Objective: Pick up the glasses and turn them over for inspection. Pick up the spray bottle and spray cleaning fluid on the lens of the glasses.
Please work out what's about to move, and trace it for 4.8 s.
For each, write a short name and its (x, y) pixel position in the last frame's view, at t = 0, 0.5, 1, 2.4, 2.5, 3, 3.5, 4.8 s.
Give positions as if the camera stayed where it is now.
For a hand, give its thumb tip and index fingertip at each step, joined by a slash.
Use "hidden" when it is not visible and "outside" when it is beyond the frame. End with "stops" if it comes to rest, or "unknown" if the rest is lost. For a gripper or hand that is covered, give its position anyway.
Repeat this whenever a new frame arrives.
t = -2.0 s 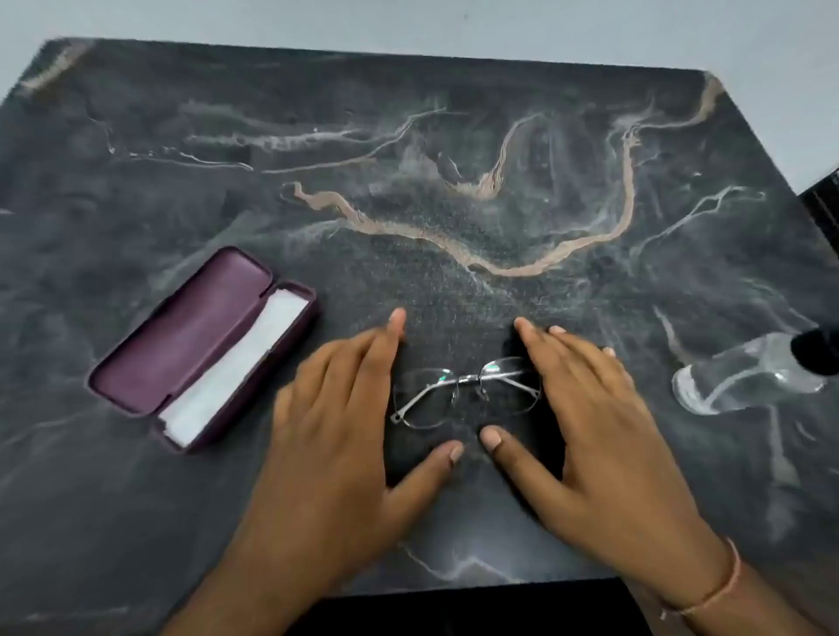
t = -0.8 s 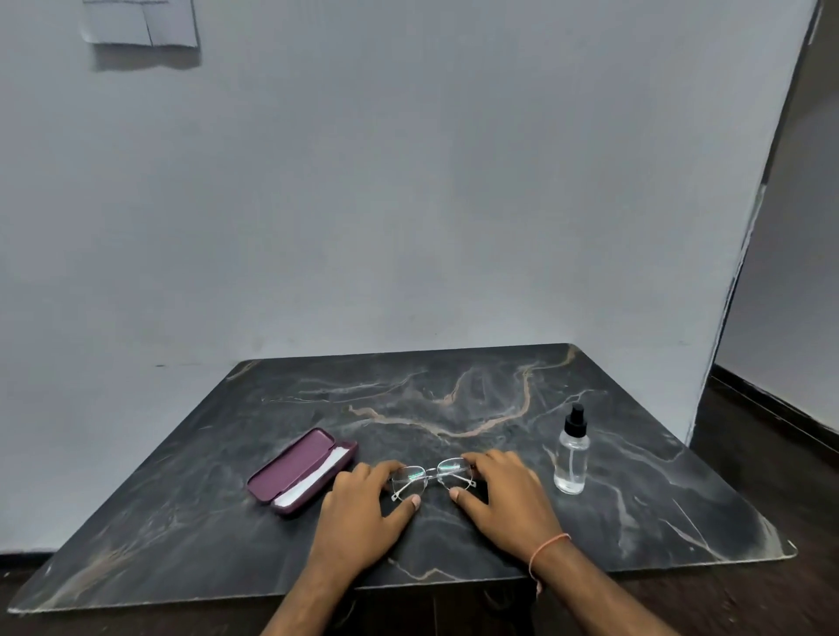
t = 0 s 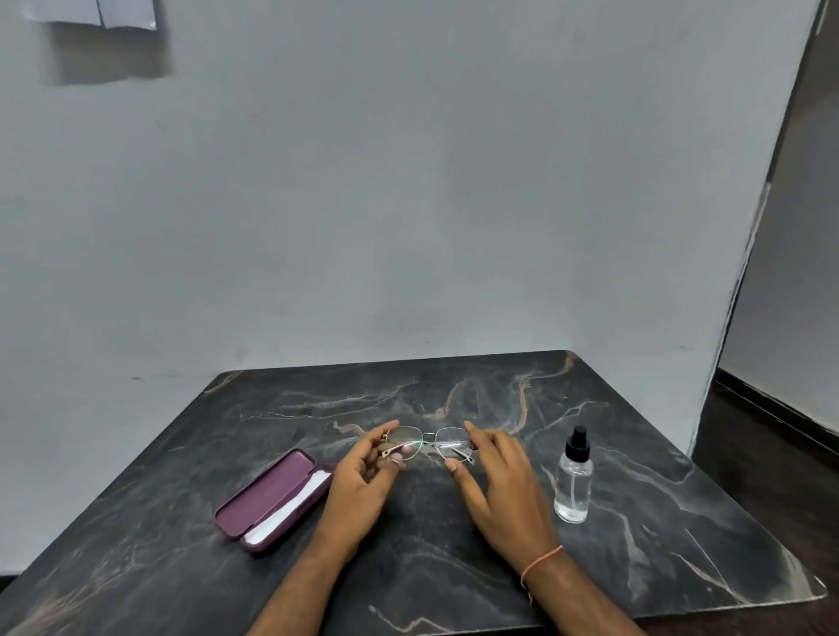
metal-framed glasses: (429, 442) (422, 451) (417, 453) (431, 446) (431, 446) (425, 453) (417, 451) (409, 445)
clear spray bottle with black cap: (574, 477) (574, 477) (574, 477) (574, 477) (574, 477) (574, 477) (574, 477) (473, 469)
left hand: (404, 457)/(398, 423) (393, 470)/(393, 444) (389, 470)/(388, 451) (376, 446)/(394, 433) (376, 446)/(391, 439) (376, 451)/(392, 449) (371, 446)/(389, 450) (363, 443)/(380, 436)
right hand: (453, 459)/(465, 424) (449, 466)/(460, 428) (445, 473)/(458, 432) (459, 465)/(470, 421) (458, 465)/(470, 420) (453, 469)/(471, 419) stops

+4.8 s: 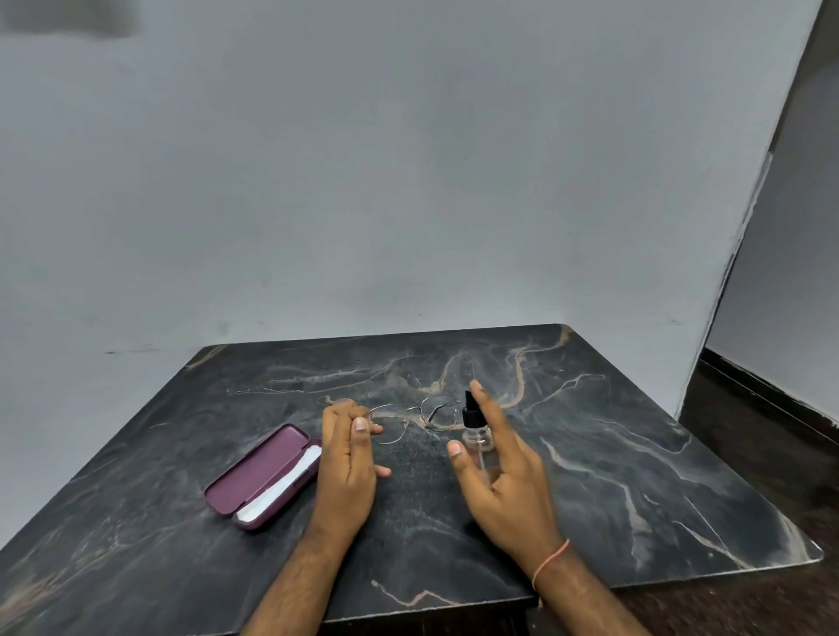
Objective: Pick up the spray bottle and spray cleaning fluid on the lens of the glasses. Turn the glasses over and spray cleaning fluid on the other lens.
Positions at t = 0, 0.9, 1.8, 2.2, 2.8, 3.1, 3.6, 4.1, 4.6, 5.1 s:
metal-framed glasses: (413, 418) (416, 420) (417, 418) (414, 421) (418, 420) (425, 419) (421, 418) (421, 420) (419, 421) (459, 439)
clear spray bottle with black cap: (478, 442) (477, 454) (473, 454) (426, 473) (425, 468) (421, 472) (493, 452) (568, 464) stops
left hand: (365, 417)/(382, 410) (369, 416)/(385, 410) (368, 415)/(385, 409) (370, 416)/(384, 418) (371, 417)/(385, 420) (373, 416)/(390, 423) (368, 417)/(385, 416) (368, 418)/(388, 418) (360, 421)/(383, 415) (383, 421)/(406, 426)
right hand: (453, 447)/(475, 380) (450, 457)/(459, 402) (448, 459)/(466, 393) (403, 476)/(409, 417) (401, 472)/(410, 407) (396, 477)/(402, 418) (466, 449)/(503, 388) (529, 459)/(557, 433) (557, 462)/(565, 442) (417, 428)/(391, 445)

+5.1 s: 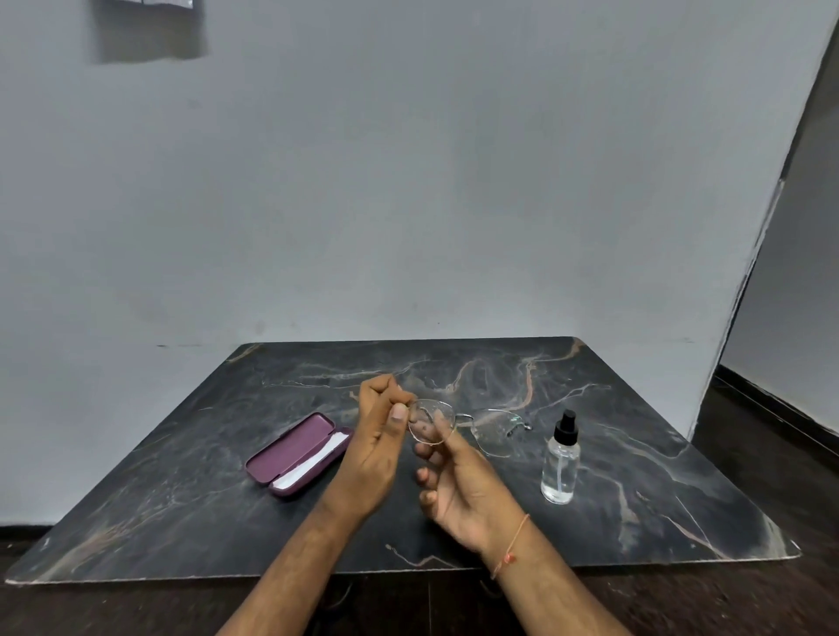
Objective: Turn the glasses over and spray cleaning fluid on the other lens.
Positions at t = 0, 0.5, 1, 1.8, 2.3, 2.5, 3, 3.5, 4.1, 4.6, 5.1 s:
metal-framed glasses: (464, 424) (450, 443) (414, 456) (426, 429) (422, 419) (424, 418) (422, 418) (421, 415) (425, 419) stops
clear spray bottle with black cap: (561, 460) (561, 460) (561, 460) (561, 460) (561, 460) (561, 460) (524, 471) (473, 448) (475, 452) (444, 456) (447, 455)
left hand: (401, 403)/(420, 409) (390, 411)/(413, 411) (341, 405)/(382, 395) (394, 443)/(395, 433) (393, 428)/(396, 414) (394, 423)/(395, 408) (386, 424)/(386, 407) stops
right hand: (429, 414)/(406, 427) (422, 394)/(412, 400) (447, 369)/(441, 387) (490, 368)/(485, 388) (485, 445)/(488, 436) (547, 460)/(585, 434) (505, 476)/(537, 410) (460, 455)/(459, 399) (456, 453)/(455, 404) (425, 462)/(433, 398) (428, 459)/(440, 399)

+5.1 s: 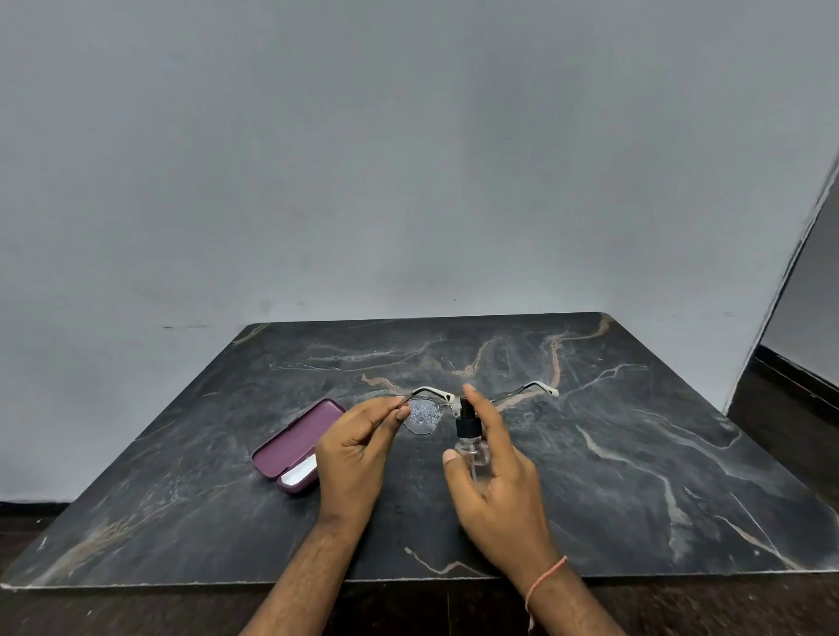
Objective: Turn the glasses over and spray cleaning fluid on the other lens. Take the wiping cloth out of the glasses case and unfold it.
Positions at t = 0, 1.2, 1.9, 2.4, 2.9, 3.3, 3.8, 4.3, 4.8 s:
metal-framed glasses: (447, 409) (451, 415) (459, 423) (465, 440) stops
clear spray bottle with black cap: (472, 450) (608, 442) stops
left hand: (403, 412)/(402, 396) (406, 421)/(404, 402) (414, 457)/(419, 452) (422, 459)/(422, 456) (400, 452)/(420, 426) (280, 454)/(285, 426) (311, 483)/(300, 432) (320, 493)/(302, 421) (321, 488)/(300, 421)
right hand: (450, 455)/(464, 388) (566, 403)/(533, 454) (525, 458)/(517, 470) (521, 482)/(537, 505) (517, 480)/(542, 467) (454, 443)/(457, 421) (321, 439)/(333, 439) (342, 443)/(350, 431) (333, 438)/(334, 446)

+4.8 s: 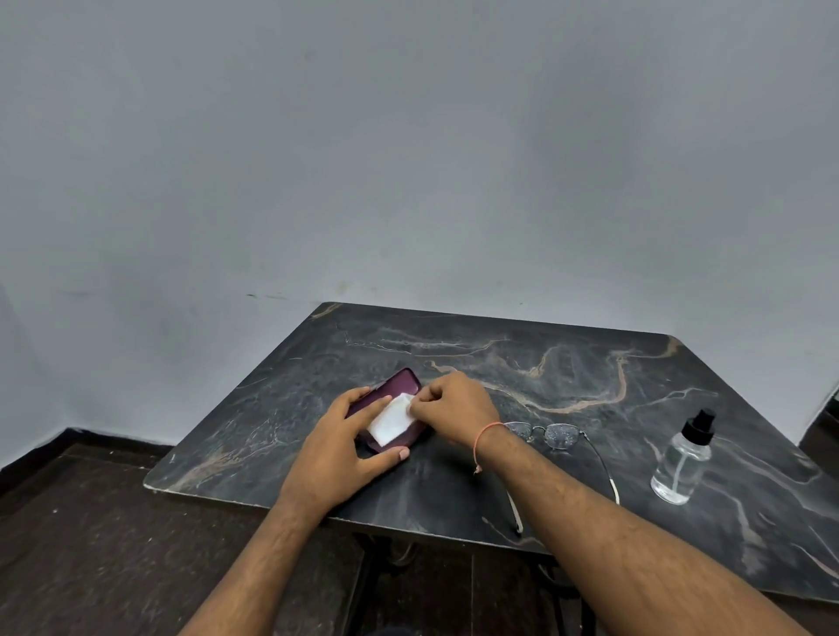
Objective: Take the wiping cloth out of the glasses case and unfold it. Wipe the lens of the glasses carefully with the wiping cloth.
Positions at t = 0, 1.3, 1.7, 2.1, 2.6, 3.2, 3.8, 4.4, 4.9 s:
white wiping cloth: (392, 420) (600, 433) (599, 432) (602, 436) (615, 431) (601, 433) (617, 420) (573, 419) (556, 434)
left hand: (408, 452)/(390, 392) (559, 425)/(574, 398) (556, 423)/(569, 409) (554, 421)/(561, 405) (564, 420)/(570, 401) (550, 417)/(551, 394) (491, 447)/(499, 414) (495, 436)/(499, 426) (504, 438)/(503, 433)
right hand: (417, 411)/(417, 419) (579, 433)/(580, 427) (581, 434)/(587, 414) (578, 438)/(598, 400) (576, 440)/(596, 418) (572, 441)/(570, 422) (599, 429)/(601, 406) (554, 421)/(557, 415) (534, 439)/(530, 432)

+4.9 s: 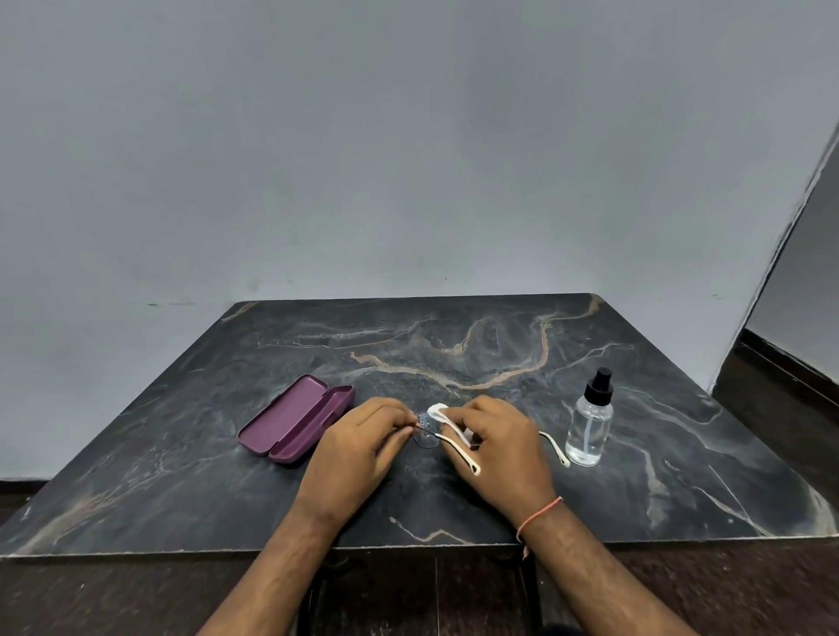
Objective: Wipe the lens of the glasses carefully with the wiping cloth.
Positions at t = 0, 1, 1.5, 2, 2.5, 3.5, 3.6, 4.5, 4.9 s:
white wiping cloth: (448, 420) (443, 427) (435, 421) (431, 439) (438, 440) (424, 422) stops
right hand: (443, 424)/(439, 416) (438, 416)/(443, 431) (432, 420)/(429, 420) (427, 437)/(418, 431) (434, 435)/(439, 446) (431, 431)/(420, 417) (437, 425)/(426, 409) (431, 428)/(422, 416) (432, 428)/(424, 429)

